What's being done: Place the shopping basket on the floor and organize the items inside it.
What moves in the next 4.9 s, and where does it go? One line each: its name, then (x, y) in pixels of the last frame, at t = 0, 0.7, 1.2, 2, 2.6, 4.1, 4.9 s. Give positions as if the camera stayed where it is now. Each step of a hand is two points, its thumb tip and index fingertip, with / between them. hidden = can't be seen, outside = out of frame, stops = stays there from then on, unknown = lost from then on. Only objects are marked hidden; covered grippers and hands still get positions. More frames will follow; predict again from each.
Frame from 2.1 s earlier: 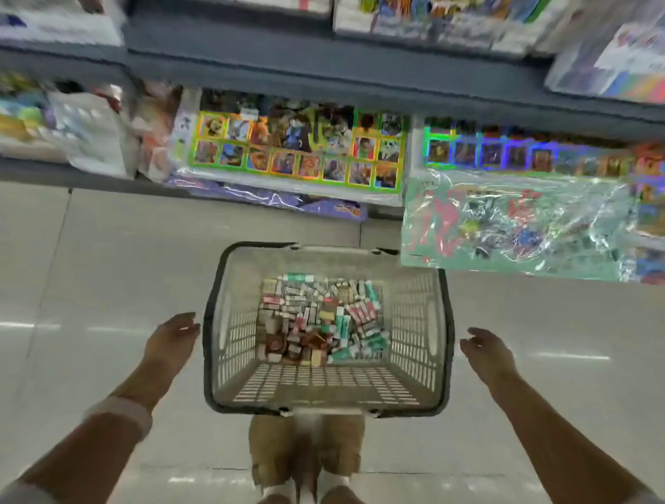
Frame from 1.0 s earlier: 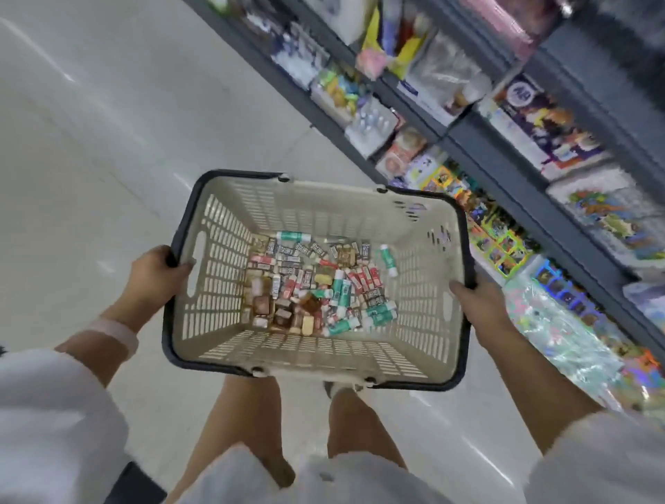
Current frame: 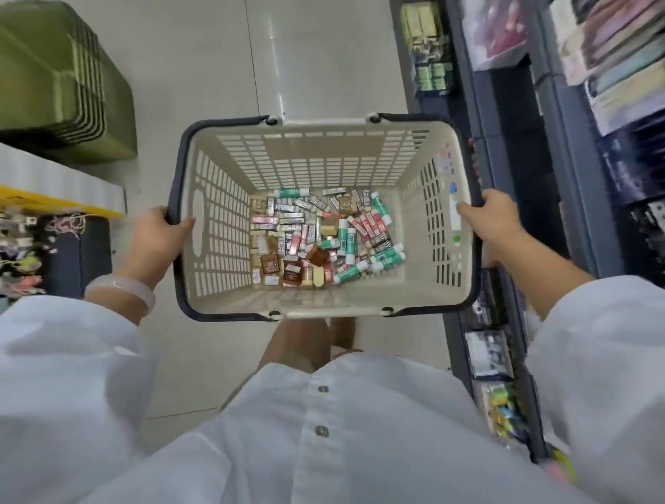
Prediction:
beige shopping basket: (326, 220) outside outside outside outside outside outside
left hand: (191, 213)/(184, 213) outside outside outside outside outside outside
right hand: (459, 202)/(463, 203) outside outside outside outside outside outside

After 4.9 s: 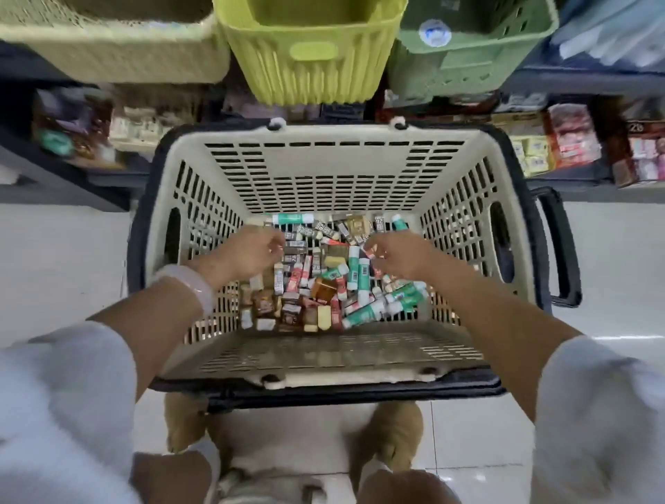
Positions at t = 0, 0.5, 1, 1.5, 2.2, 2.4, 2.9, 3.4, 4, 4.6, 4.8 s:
green and white glue stick: (293, 219) (293, 219) (293, 219) (293, 219) (293, 219) (293, 219) (293, 219) (293, 219) (302, 214) (307, 224) (310, 272)
square amber eraser case: (356, 225) (356, 225) (356, 225) (356, 225) (349, 234) (342, 243) (340, 275) (334, 308) stops
left hand: (283, 251)/(287, 244) (288, 262)/(289, 247) (272, 263)/(275, 249) (289, 256)/(290, 242) (281, 258)/(269, 226) (279, 270)/(267, 242) (280, 281)/(291, 278) (265, 250)/(264, 223) (299, 242)/(292, 219) (299, 242)/(299, 236) (283, 293)/(300, 286)
right hand: (369, 259)/(363, 246) (353, 284)/(339, 270) (360, 293)/(354, 279) (367, 266)/(358, 247) (341, 247)/(346, 222) (339, 258)/(341, 237) (346, 297)/(330, 283) (329, 239)/(313, 220) (312, 244)/(312, 216) (326, 255)/(321, 245) (342, 284)/(331, 286)

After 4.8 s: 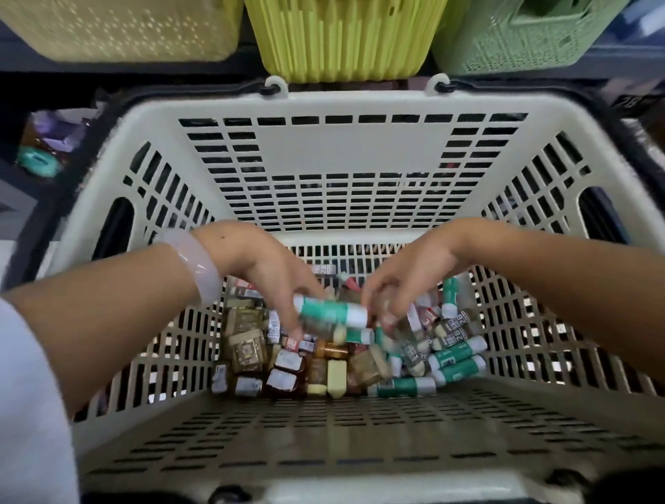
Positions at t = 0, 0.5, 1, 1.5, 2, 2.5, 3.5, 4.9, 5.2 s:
green and white glue stick: (330, 311) (341, 363) stops
dark 2B eraser: hidden (312, 270) (312, 270) (293, 252) (272, 252) (249, 251) (234, 242) stops
red and white eraser: hidden (253, 286) (266, 287) (259, 263) (226, 230) (233, 230) (255, 248) (245, 246) (245, 246)
dark 2B eraser: hidden hidden hidden hidden hidden hidden hidden (297, 241) (283, 244)
left hand: (299, 336)/(322, 326) (260, 376)/(270, 329) (264, 281)/(263, 263) (258, 266)/(247, 274) (230, 239)/(219, 248) (228, 241)/(222, 247) (240, 267)/(249, 267) (271, 274)/(273, 269) (294, 294)/(286, 299)
right hand: (383, 322)/(368, 324) (332, 315)/(321, 293) (334, 257)/(327, 251) (291, 258)/(296, 245) (265, 244)/(267, 245) (256, 252)/(260, 260) (269, 252)/(259, 242) (296, 236)/(307, 240) (286, 243)/(287, 241)

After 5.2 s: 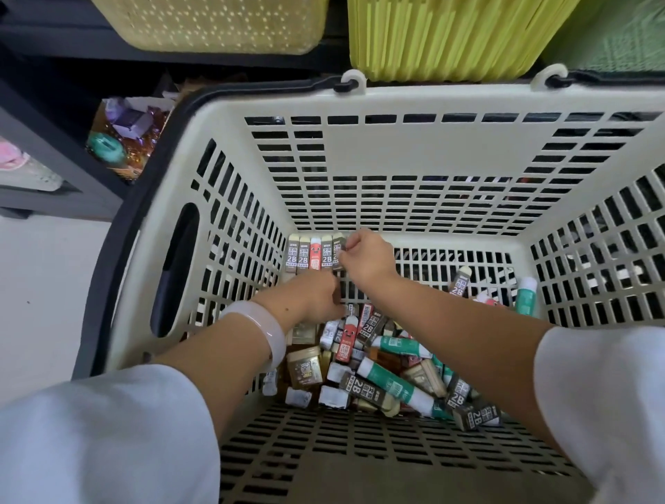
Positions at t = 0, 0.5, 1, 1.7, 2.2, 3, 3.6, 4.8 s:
dark 2B eraser: hidden hidden (304, 297) (328, 280) (375, 252) (368, 256) (362, 259) (362, 259)
dark 2B eraser: hidden hidden hidden hidden hidden (358, 266) (373, 253) (372, 257)
dark 2B eraser: hidden hidden hidden hidden hidden hidden (334, 331) (384, 253)
left hand: (347, 305)/(338, 310) (328, 316)/(328, 302) (298, 274)/(304, 269) (317, 270)/(315, 266) (335, 298)/(337, 295) (359, 272)/(354, 259) (325, 332)/(326, 320) (377, 330)/(378, 300)
right hand: (340, 249)/(342, 247) (339, 309)/(339, 299) (343, 310)/(342, 308) (363, 255)/(361, 243) (379, 248)/(383, 251) (358, 261)/(359, 261) (365, 263)/(374, 243) (383, 246)/(386, 247)

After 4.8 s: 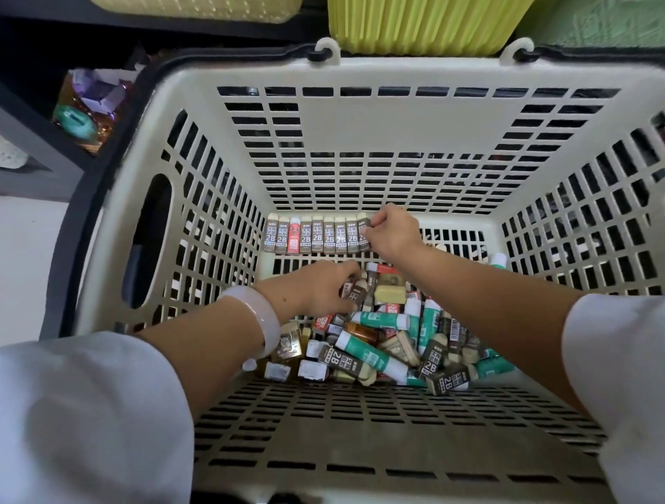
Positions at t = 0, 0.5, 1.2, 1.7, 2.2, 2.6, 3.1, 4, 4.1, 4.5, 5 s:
dark 2B eraser: hidden (351, 268) (377, 234) stops
dark 2B eraser: (356, 294) (334, 259) (348, 264) (355, 236) (389, 235) stops
red and white eraser: hidden hidden (383, 273) (383, 273) (383, 273) (384, 275) (403, 230) (401, 238) stops
red and white eraser: hidden (340, 298) (340, 298) (340, 298) (341, 274) (341, 255) (334, 247) (406, 226) (422, 232) (412, 236) (412, 236)
red and white eraser: (323, 323) (323, 323) (323, 323) (323, 323) (323, 323) (323, 323) (323, 323) (323, 323) (327, 311) (339, 270) (349, 235)
left hand: (357, 306)/(359, 278) (332, 270)/(329, 258) (348, 272)/(339, 270) (354, 251)/(346, 239) (337, 281)/(342, 281) (338, 264)/(351, 243) (334, 246)/(344, 228) (337, 264)/(330, 262) (320, 293)/(317, 282) (319, 285)/(312, 272) (360, 229)/(343, 233)
right hand: (364, 226)/(367, 226) (357, 293)/(347, 272) (386, 221)/(383, 214) (364, 234)/(363, 230) (399, 226)/(394, 214) (380, 276)/(376, 268) (417, 222)/(408, 222) (410, 215)/(411, 211) (429, 217)/(423, 213) (411, 230)/(415, 212) (424, 226)/(420, 214)

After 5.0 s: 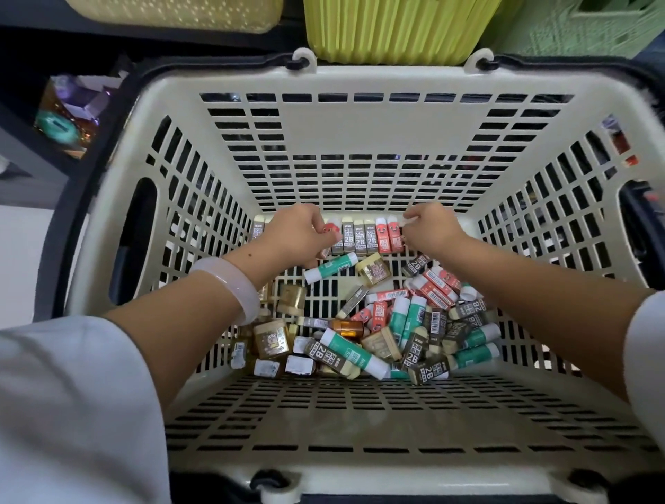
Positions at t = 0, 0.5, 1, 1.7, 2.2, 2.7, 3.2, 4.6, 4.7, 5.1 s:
red and white eraser: (329, 233) (409, 223) (405, 235) stops
dark 2B eraser: (418, 264) (418, 264) (418, 264) (423, 254) (419, 235) stops
dark 2B eraser: (351, 302) (351, 302) (351, 302) (346, 287) (349, 279) (357, 262) (348, 238) (391, 219) (437, 230) (439, 233)
red and white eraser: hidden hidden (387, 296) (387, 296) (387, 296) (387, 296) (379, 296) (425, 243) stops
green and white glue stick: (469, 285) (469, 285) (469, 285) hidden hidden (441, 269) (323, 302) stops
left hand: (342, 228)/(326, 233) (361, 240)/(359, 239) (352, 260)/(360, 265) (333, 288)/(335, 291) (340, 281)/(339, 280) (343, 252)/(342, 246) (339, 216)/(342, 217) (350, 223)/(347, 214) (346, 226)/(349, 223) (340, 231)/(348, 232)
right hand: (404, 225)/(400, 214) (409, 210)/(413, 206) (428, 226)/(416, 228) (426, 232)/(421, 211) (423, 243)/(423, 221) (452, 269)/(438, 261) (386, 290)/(385, 286) (391, 226)/(394, 219) (432, 225)/(436, 228) (428, 254)/(433, 230)

